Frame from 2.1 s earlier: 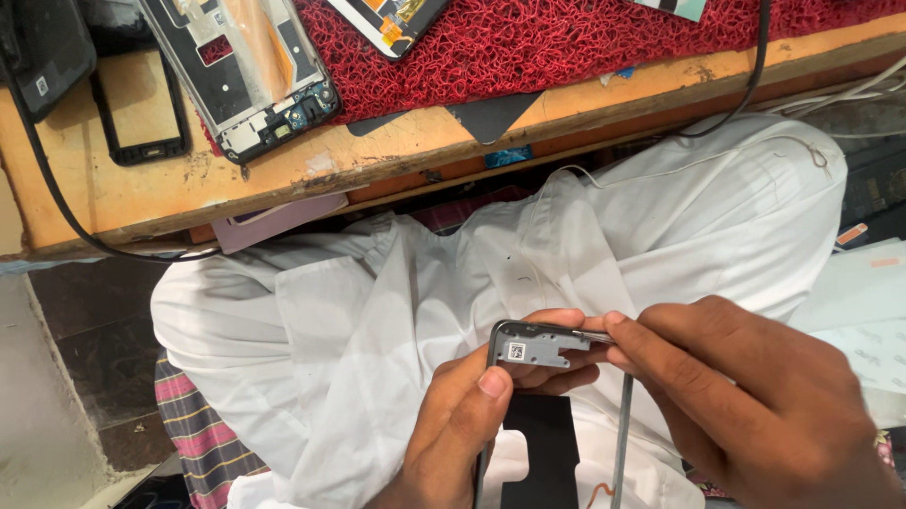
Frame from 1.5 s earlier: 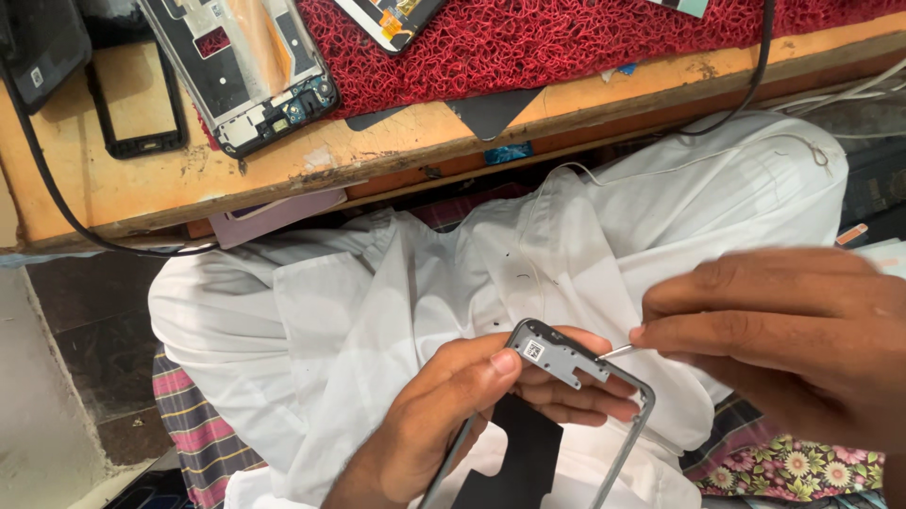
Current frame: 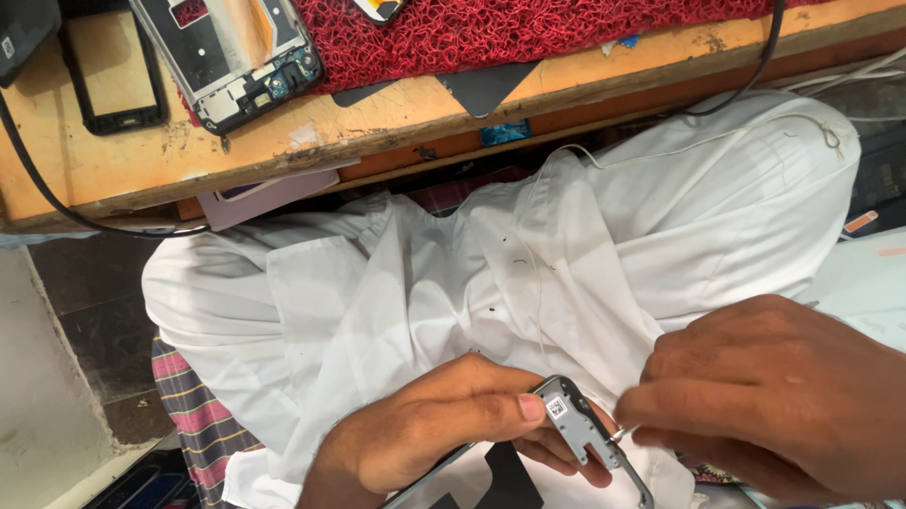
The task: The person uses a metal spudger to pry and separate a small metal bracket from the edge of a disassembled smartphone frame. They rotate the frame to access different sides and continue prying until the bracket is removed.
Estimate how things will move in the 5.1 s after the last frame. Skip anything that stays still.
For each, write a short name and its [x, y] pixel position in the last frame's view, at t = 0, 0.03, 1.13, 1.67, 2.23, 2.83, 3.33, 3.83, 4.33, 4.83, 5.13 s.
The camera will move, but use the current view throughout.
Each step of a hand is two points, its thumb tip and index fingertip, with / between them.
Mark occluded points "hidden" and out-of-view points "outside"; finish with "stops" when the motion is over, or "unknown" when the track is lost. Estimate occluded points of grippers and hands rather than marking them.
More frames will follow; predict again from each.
gray smartphone frame: [527, 474] [529, 476] [536, 488] [537, 489] [537, 490] [539, 492] [538, 491] [537, 491] [418, 312] [308, 38] [311, 26]
metal tweezers (prying tool): [623, 433] [621, 437] [619, 448] [629, 441] [619, 443] [618, 442] [655, 415] [675, 440] hidden hidden hidden
left hand: [535, 404]/[596, 442] [537, 407]/[596, 446] [546, 429]/[591, 471] [547, 427]/[587, 463] [545, 430]/[575, 459] [551, 443]/[581, 462] [549, 440]/[579, 464] [544, 439]/[584, 464] [359, 202]/[433, 168] outside outside
right hand: [664, 461]/[621, 425] [667, 462]/[624, 427] [647, 469]/[611, 432] [647, 468]/[627, 434] [649, 464]/[622, 426] [640, 470]/[613, 425] [673, 462]/[621, 419] [685, 482]/[632, 450] [786, 284]/[784, 256] outside outside

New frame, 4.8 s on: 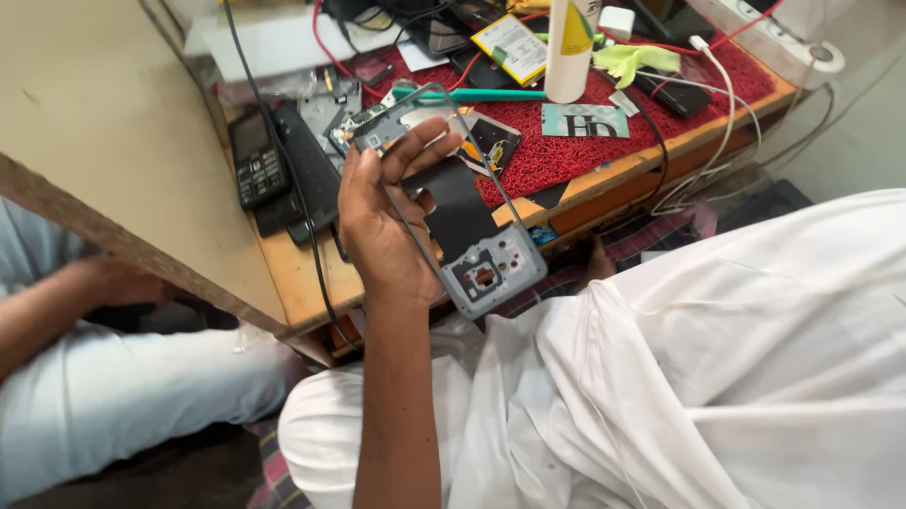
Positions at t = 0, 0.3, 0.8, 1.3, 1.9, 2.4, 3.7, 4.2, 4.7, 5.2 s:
gray smartphone frame: [446, 202] [440, 199] [469, 204] [467, 178] [418, 244] [468, 198] [511, 148] stops
metal tweezers (prying tool): hidden hidden hidden hidden hidden hidden [607, 223] [587, 171] [545, 204] [530, 215]
left hand: [367, 157]/[395, 124] [363, 142]/[397, 119] [385, 136]/[425, 119] [390, 119]/[436, 107] [354, 180]/[379, 172] [439, 126]/[422, 98] [586, 257]/[590, 255] [580, 173]/[589, 167] [595, 324]/[595, 306] [545, 412]/[560, 406]
right hand: [786, 193]/[776, 178] [788, 187]/[780, 177] [600, 161]/[596, 161] [619, 233]/[601, 228] [597, 289]/[602, 290] [607, 268]/[596, 277] [625, 211]/[597, 174] [625, 204]/[607, 171] [547, 225]/[528, 200] [537, 251]/[534, 196]

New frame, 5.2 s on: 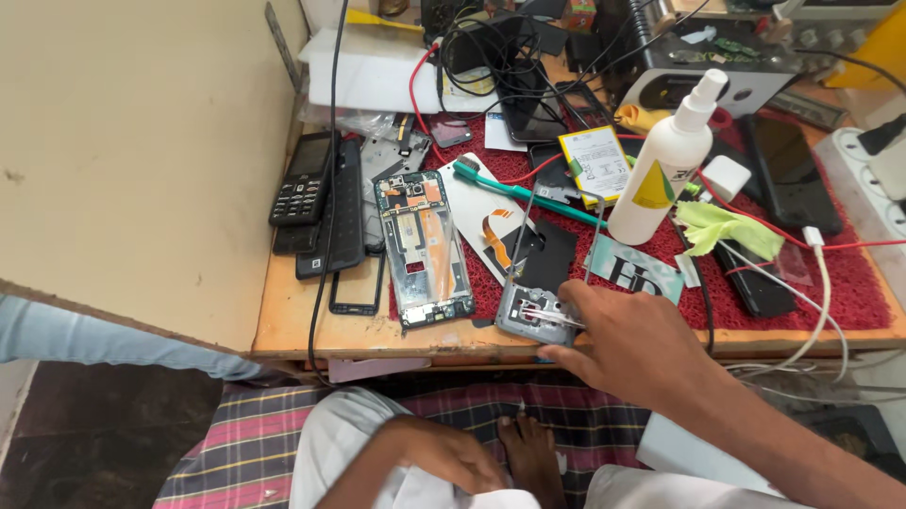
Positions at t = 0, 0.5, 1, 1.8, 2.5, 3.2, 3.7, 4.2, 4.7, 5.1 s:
gray smartphone frame: [551, 263] [614, 213] [618, 398] [584, 377] [565, 366] [548, 356] [561, 360] [558, 352] stops
metal tweezers (prying tool): [555, 317] [694, 271] [695, 436] [646, 416] [676, 469] [621, 438] [591, 395] [606, 384] [574, 388] [572, 385]
left hand: [487, 508]/[507, 508] [637, 419]/[654, 410] [433, 283]/[531, 229] [500, 311]/[646, 312] [493, 316]/[636, 306] [472, 314]/[610, 293] [466, 319]/[589, 277] [465, 313]/[576, 271] [466, 316]/[583, 274] [467, 312]/[584, 275]
right hand: [543, 357]/[569, 299] [664, 346]/[652, 242] [762, 448]/[711, 431] [654, 435]/[624, 388] [705, 497]/[649, 446] [627, 470]/[590, 412] [614, 419]/[605, 380] [619, 407]/[602, 363] [591, 415]/[588, 377] [592, 398]/[583, 363]

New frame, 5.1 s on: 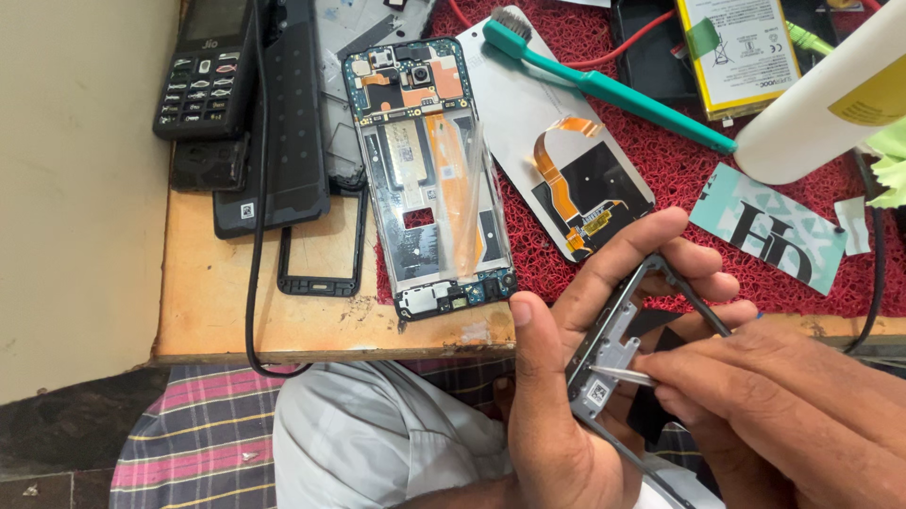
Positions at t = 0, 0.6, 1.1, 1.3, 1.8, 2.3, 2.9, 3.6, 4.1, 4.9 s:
gray smartphone frame: [679, 393] [678, 420] [683, 429] [684, 433] [688, 441] [691, 442] [694, 440] [698, 443] [703, 447] [687, 412]
metal tweezers (prying tool): [633, 378] [706, 363] [683, 376] [676, 382] [690, 388] [685, 388] [715, 380] [679, 380] [673, 386] [644, 354]
left hand: [498, 290]/[674, 224] [506, 273]/[713, 255] [522, 272]/[743, 275] [536, 269]/[751, 278] [539, 270]/[764, 285] [557, 268]/[765, 285] [557, 265]/[760, 283] [559, 269]/[761, 285] [564, 269]/[772, 291] [506, 290]/[676, 233]
right hand: [660, 394]/[655, 352] [688, 381]/[699, 325] [684, 396]/[683, 344] [689, 411]/[676, 348] [718, 431]/[687, 355] [712, 420]/[686, 361] [703, 393]/[693, 345] [696, 395]/[686, 353] [700, 405]/[690, 364] [678, 385]/[684, 349]

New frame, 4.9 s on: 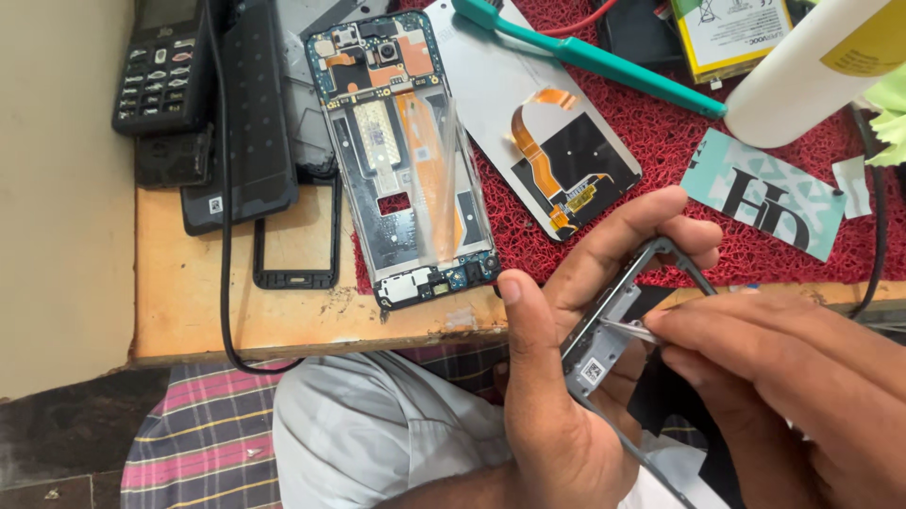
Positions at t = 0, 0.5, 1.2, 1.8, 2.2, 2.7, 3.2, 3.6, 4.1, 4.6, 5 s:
gray smartphone frame: [682, 389] [692, 389] [684, 384] [679, 376] [687, 372] [680, 362] [682, 363] [679, 363] [675, 362] stops
metal tweezers (prying tool): [640, 332] [644, 328] [651, 352] [621, 338] [628, 322] [627, 313] [654, 343] [648, 338] [621, 321] [618, 318] [660, 345]
left hand: [491, 273]/[668, 206] [494, 288]/[652, 199] [471, 297]/[648, 216] [464, 281]/[645, 215] [476, 266]/[662, 205] [478, 255]/[648, 204] [481, 254]/[645, 200] [479, 254]/[639, 204] [475, 254]/[631, 208] stops
right hand: [676, 362]/[681, 325] [663, 360]/[658, 321] [648, 370]/[653, 336] [640, 365]/[634, 331] [655, 353]/[639, 320] [654, 343]/[638, 307] [635, 356]/[634, 319] [646, 359]/[646, 327] [641, 359]/[630, 332] [636, 353]/[636, 314] [630, 365]/[625, 316]

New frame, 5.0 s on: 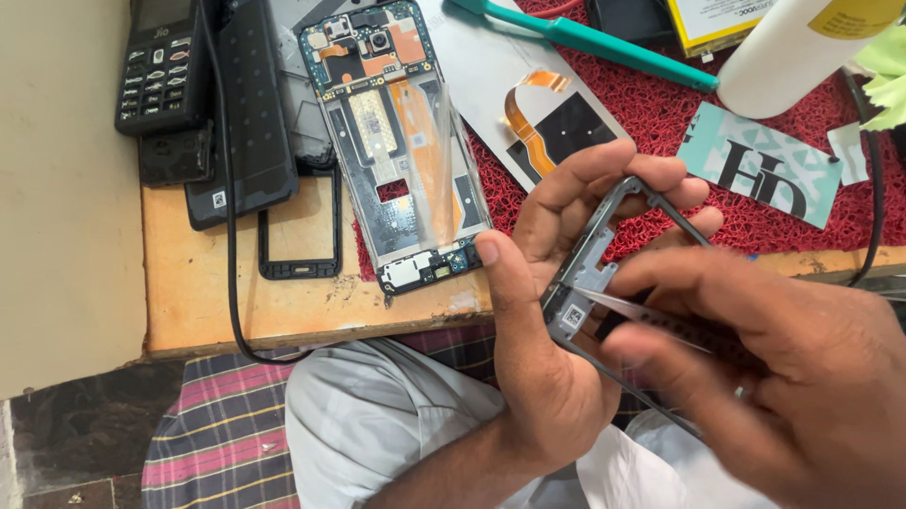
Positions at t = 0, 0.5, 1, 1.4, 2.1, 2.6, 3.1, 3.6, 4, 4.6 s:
metal tweezers (prying tool): [662, 322] [645, 319] [619, 309] [614, 301] [611, 303] [610, 308] [609, 307] [615, 312] [656, 336] [631, 326]
right hand: [633, 343]/[627, 296] [631, 341]/[631, 310] [647, 343]/[639, 308] [651, 335]/[633, 303] [645, 340]/[639, 296] [643, 336]/[625, 293] [645, 342]/[625, 303] [651, 334]/[634, 303] [643, 349]/[639, 315] [649, 351]/[640, 309]

